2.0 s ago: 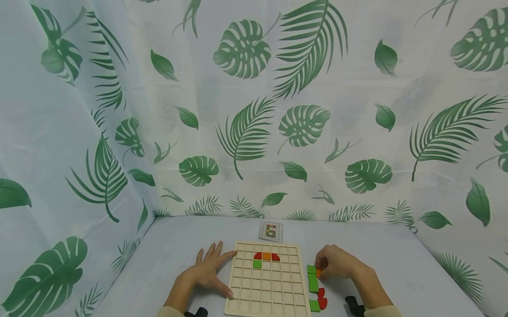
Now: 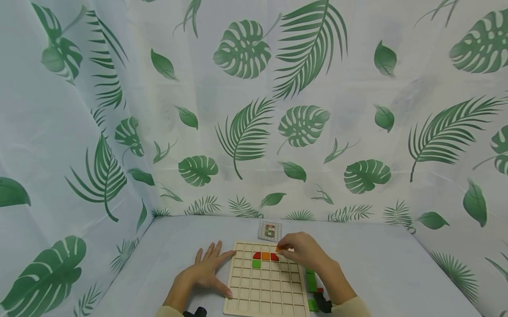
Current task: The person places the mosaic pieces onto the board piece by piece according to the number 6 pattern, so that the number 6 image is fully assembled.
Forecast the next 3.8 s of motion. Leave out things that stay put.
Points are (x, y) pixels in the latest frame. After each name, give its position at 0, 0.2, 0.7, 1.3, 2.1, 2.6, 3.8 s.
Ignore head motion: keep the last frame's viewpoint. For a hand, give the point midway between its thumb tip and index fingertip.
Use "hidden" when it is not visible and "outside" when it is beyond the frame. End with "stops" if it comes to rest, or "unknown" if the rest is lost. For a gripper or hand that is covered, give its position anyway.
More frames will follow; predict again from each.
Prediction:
orange square tile: (279, 249) (271, 249) (259, 255) (256, 266) (256, 273) stops
right hand: (286, 249) (279, 249) (269, 256) (264, 268) (263, 274) (261, 275) (263, 264)

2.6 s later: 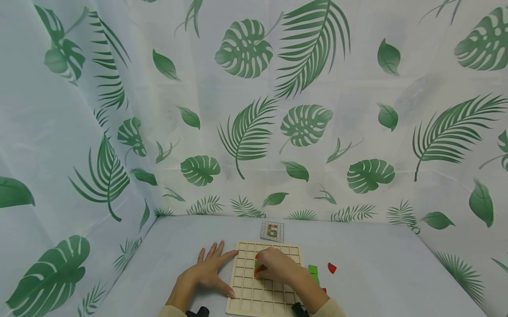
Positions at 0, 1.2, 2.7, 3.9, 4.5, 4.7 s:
right hand: (263, 275) (266, 264) (299, 248) (311, 257) (317, 266) (317, 267)

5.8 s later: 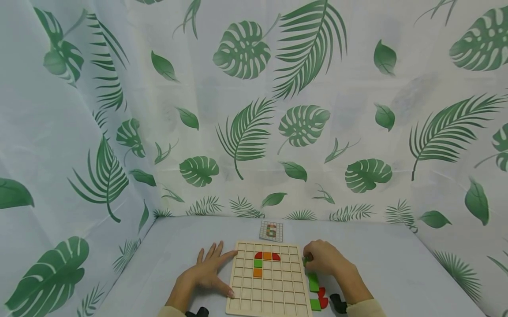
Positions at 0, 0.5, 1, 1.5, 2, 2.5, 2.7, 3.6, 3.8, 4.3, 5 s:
green square tile: (305, 260) (300, 254) (294, 253) (284, 254) (275, 258) (269, 268) (268, 271) stops
right hand: (314, 263) (304, 254) (297, 252) (290, 255) (283, 261) (276, 271) (276, 274) (275, 276) (275, 276) (275, 276) (278, 264)

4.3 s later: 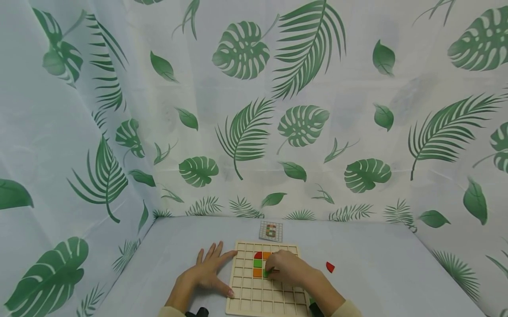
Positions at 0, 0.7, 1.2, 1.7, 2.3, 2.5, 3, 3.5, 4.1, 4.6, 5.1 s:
right hand: (274, 276) (278, 264) (287, 257) (297, 253) (313, 252) (319, 253) (330, 255) (335, 261) (336, 266) (335, 267) (331, 262)

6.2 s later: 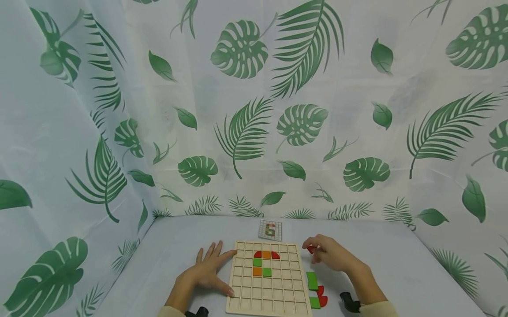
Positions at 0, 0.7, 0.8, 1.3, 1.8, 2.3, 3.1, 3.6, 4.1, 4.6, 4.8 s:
red quarter-circle tile: (311, 249) (294, 249) (291, 250) (283, 257) (277, 264) (276, 269) stops
right hand: (316, 250) (298, 249) (297, 250) (289, 254) (284, 261) (282, 266) (281, 272) (281, 273) (284, 267) (294, 257) (298, 256)

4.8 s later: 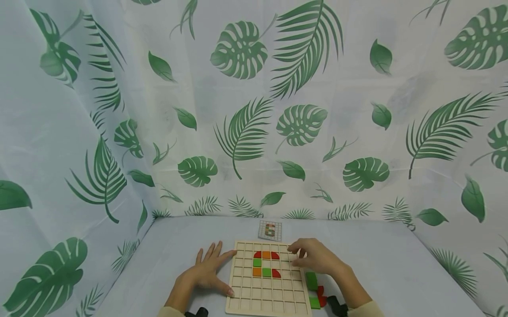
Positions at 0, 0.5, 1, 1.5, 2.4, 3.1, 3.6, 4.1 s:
green square tile: (312, 286) (312, 286) (312, 286) (312, 284) (308, 279) (302, 258) (297, 251) (289, 251)
right hand: (298, 256) (308, 258) (314, 267) (318, 281) (316, 277) (307, 256) (303, 251) (295, 253)

